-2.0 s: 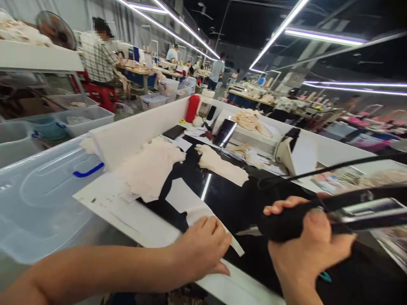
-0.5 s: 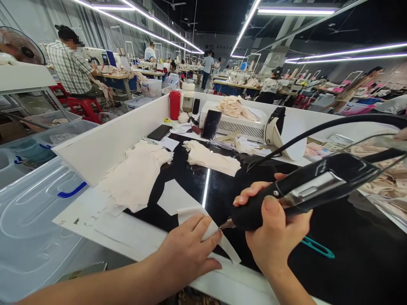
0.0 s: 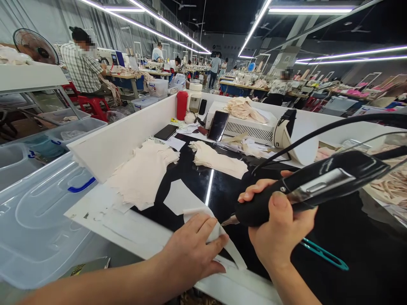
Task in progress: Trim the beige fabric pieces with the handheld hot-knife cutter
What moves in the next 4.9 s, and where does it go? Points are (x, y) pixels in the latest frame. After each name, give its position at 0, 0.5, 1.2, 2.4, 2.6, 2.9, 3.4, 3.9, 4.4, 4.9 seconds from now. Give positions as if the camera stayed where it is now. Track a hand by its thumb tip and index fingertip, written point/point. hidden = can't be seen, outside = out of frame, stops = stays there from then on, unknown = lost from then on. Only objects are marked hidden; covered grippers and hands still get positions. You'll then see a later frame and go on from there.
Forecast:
black handheld hot-knife cutter: (312, 185) (301, 179) (330, 186) (350, 212) (353, 211) (354, 209) (349, 209) (335, 201) (323, 188) (334, 209)
beige fabric piece: (197, 212) (197, 212) (200, 211) (195, 215) (195, 215) (194, 213) (194, 215) (194, 215) (193, 215) (194, 227)
left hand: (226, 274)/(225, 236) (227, 276)/(226, 236) (184, 223)/(200, 227) (225, 246)/(226, 249) (223, 243)/(228, 242) (223, 240)/(227, 240) (225, 247)/(230, 240) (225, 246)/(231, 241) (224, 246)/(231, 241) (232, 269)/(229, 244)
right hand: (269, 184)/(286, 177) (261, 180)/(278, 173) (286, 183)/(300, 177) (300, 209)/(308, 194) (300, 209)/(309, 194) (301, 209)/(310, 194) (299, 203)/(313, 191) (287, 196)/(304, 185) (279, 186)/(296, 179) (288, 203)/(303, 190)

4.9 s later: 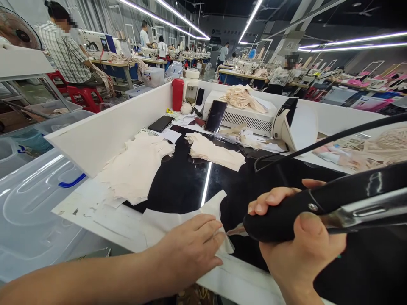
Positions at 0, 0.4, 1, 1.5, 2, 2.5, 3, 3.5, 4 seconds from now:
black handheld hot-knife cutter: (340, 206) (341, 206) (338, 198) (326, 191) (341, 203) (336, 203) (334, 200) (318, 187) (307, 177)
beige fabric piece: (189, 222) (192, 220) (195, 224) (201, 232) (204, 243) stops
left hand: (227, 262)/(225, 238) (219, 247)/(221, 234) (222, 253)/(225, 238) (226, 272)/(227, 241) (219, 230)/(221, 226) (209, 229)/(216, 228) stops
right hand: (289, 200)/(305, 185) (289, 200)/(302, 185) (285, 193)/(304, 180) (279, 188)/(297, 177) (287, 198)/(301, 185) (288, 199)/(302, 186) (289, 193)/(304, 178) (273, 183)/(292, 172) (270, 175)/(288, 167)

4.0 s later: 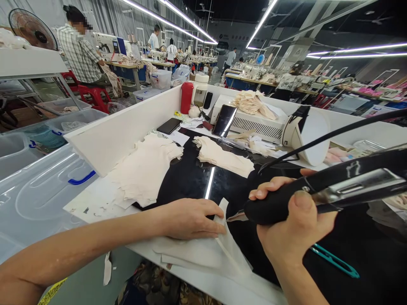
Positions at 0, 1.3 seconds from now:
black handheld hot-knife cutter: (328, 186) (369, 183)
right hand: (288, 183)/(305, 176) (303, 204)/(304, 189)

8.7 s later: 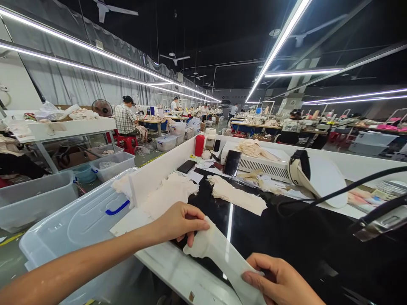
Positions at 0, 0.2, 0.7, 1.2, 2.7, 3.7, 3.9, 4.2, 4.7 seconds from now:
beige fabric piece: (224, 257) (228, 249) (243, 177) (237, 194) stops
left hand: (213, 227)/(208, 231) (212, 219)/(206, 224) (227, 167)/(224, 169) (219, 190)/(222, 192) (224, 187)/(220, 177) (174, 187)/(173, 192) (176, 184)/(176, 188) (176, 184)/(176, 186) (169, 187)/(170, 190)
right hand: (233, 269)/(245, 284) (237, 262)/(247, 273) (260, 189)/(257, 191) (257, 203)/(248, 201) (245, 204)/(238, 200) (243, 203)/(238, 202) stops

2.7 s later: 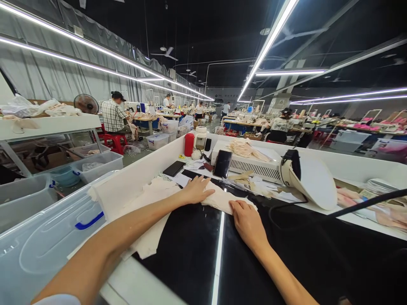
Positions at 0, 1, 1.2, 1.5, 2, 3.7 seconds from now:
beige fabric piece: (151, 222) (151, 222) (151, 222) (151, 222) (143, 218) (164, 281)
left hand: (214, 191)/(210, 179) (158, 193)/(157, 199) (160, 190)/(161, 194) (160, 190)/(161, 191) (152, 193)/(154, 196) (194, 225)/(191, 236)
right hand: (235, 208)/(228, 203) (233, 207)/(229, 205) (233, 207)/(229, 206) (233, 207)/(229, 206) (234, 209)/(230, 207) (210, 253)/(194, 230)

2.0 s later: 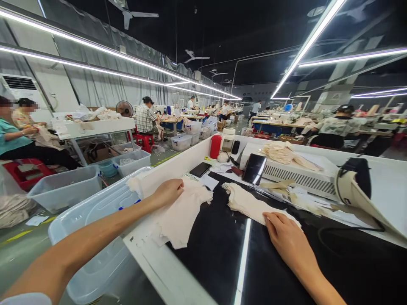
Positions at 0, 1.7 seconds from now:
beige fabric piece: (181, 210) (214, 263)
left hand: (179, 189)/(181, 193) (226, 227)/(223, 237)
right hand: (266, 218)/(261, 216) (243, 258)/(222, 232)

